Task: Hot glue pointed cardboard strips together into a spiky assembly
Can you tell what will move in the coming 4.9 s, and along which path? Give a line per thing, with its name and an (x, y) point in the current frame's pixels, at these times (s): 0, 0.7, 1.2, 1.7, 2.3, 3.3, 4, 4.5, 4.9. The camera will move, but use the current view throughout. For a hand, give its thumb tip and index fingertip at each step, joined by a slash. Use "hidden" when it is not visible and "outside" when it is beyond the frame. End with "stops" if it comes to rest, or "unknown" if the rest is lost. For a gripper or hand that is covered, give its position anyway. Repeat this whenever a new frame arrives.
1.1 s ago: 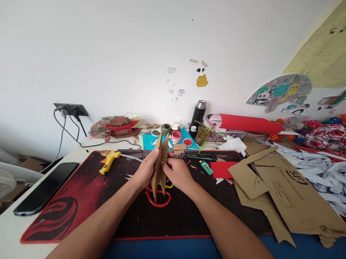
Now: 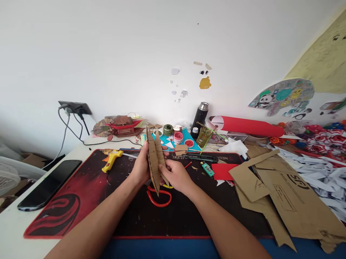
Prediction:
pointed cardboard strip assembly: (155, 160) (153, 159) (152, 160) (157, 163) (160, 167) (162, 170) (158, 165) (159, 165) (165, 153)
left hand: (147, 139)/(163, 147) (144, 138)/(156, 144) (145, 139)/(155, 145) (151, 140)/(164, 149) (160, 146)/(168, 154) (162, 148)/(171, 151) (157, 144)/(166, 148) (156, 144)/(164, 147) (168, 154)/(166, 149)
right hand: (159, 166)/(160, 172) (158, 167)/(160, 173) (157, 171)/(162, 177) (161, 164)/(164, 172) (161, 165)/(165, 174) (164, 159)/(162, 169) (161, 161)/(161, 170) (161, 164)/(162, 173) (171, 155)/(173, 163)

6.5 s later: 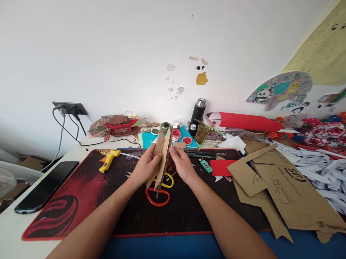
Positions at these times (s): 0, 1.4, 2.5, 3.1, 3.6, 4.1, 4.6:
pointed cardboard strip assembly: (162, 158) (172, 157) (169, 157) (169, 161) (168, 166) stops
left hand: (163, 154)/(164, 143) (170, 167)/(171, 164) (169, 158)/(171, 158) (171, 159)/(170, 163) (165, 152)/(177, 168) (174, 165)/(173, 170) (174, 165)/(174, 171)
right hand: (169, 146)/(164, 153) (178, 140)/(174, 148) (176, 141)/(172, 153) (175, 142)/(168, 150) (177, 140)/(168, 149) (177, 141)/(167, 148) (175, 142)/(168, 150)

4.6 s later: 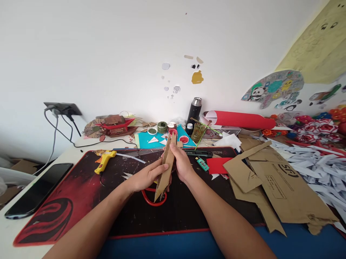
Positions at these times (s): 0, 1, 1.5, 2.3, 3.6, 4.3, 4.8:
pointed cardboard strip assembly: (167, 166) (167, 167) (167, 167) (168, 168) (164, 155) (164, 156) (156, 147)
left hand: (170, 164)/(171, 170) (172, 164)/(171, 170) (173, 164)/(173, 166) (173, 164)/(174, 165) (157, 149)/(164, 154) (164, 153)/(165, 158) (151, 142)/(156, 147)

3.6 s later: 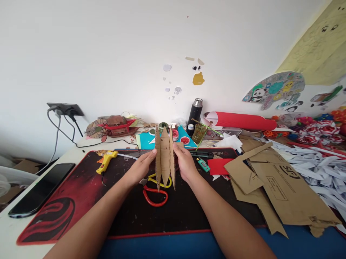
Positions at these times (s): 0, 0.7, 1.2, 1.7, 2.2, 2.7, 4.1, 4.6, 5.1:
pointed cardboard strip assembly: (165, 156) (165, 157) (158, 148) (157, 148) (158, 151) (158, 153) (171, 166) stops
left hand: (158, 150)/(165, 155) (165, 154)/(166, 159) (152, 143)/(157, 148) (152, 143)/(156, 147) (154, 146)/(158, 150) (156, 146)/(157, 152) (169, 165)/(170, 166) (169, 165)/(170, 163) (169, 165)/(170, 162)
right hand: (172, 142)/(167, 147) (169, 144)/(166, 152) (167, 147)/(164, 156) (168, 147)/(164, 158) (164, 150)/(163, 159) (162, 151)/(161, 159) unknown

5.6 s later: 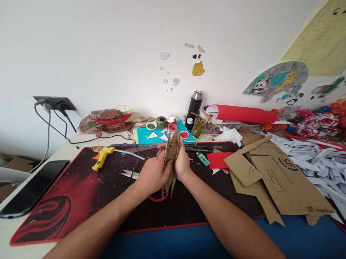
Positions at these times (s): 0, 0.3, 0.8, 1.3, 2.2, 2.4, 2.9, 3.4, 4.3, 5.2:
pointed cardboard strip assembly: (171, 160) (171, 160) (170, 161) (162, 154) (158, 153) (158, 153) (157, 153) (158, 153) (157, 159) (157, 167)
left hand: (169, 160)/(170, 157) (169, 160)/(170, 157) (169, 160)/(170, 159) (164, 151)/(164, 149) (150, 141)/(158, 140) (152, 141)/(159, 142) (155, 141)/(160, 146) (153, 140)/(160, 144) (160, 147)/(158, 144) (156, 148)/(154, 139)

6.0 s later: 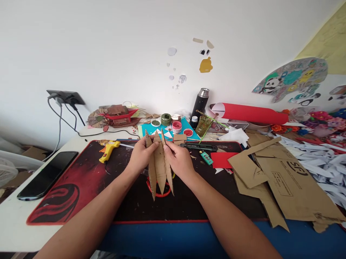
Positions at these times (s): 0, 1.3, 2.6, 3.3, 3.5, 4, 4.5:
right hand: (164, 146)/(159, 140) (163, 148)/(158, 142) (162, 144)/(158, 146) (163, 145)/(162, 141) (164, 144)/(164, 143) (164, 146)/(164, 149) (164, 148)/(163, 152)

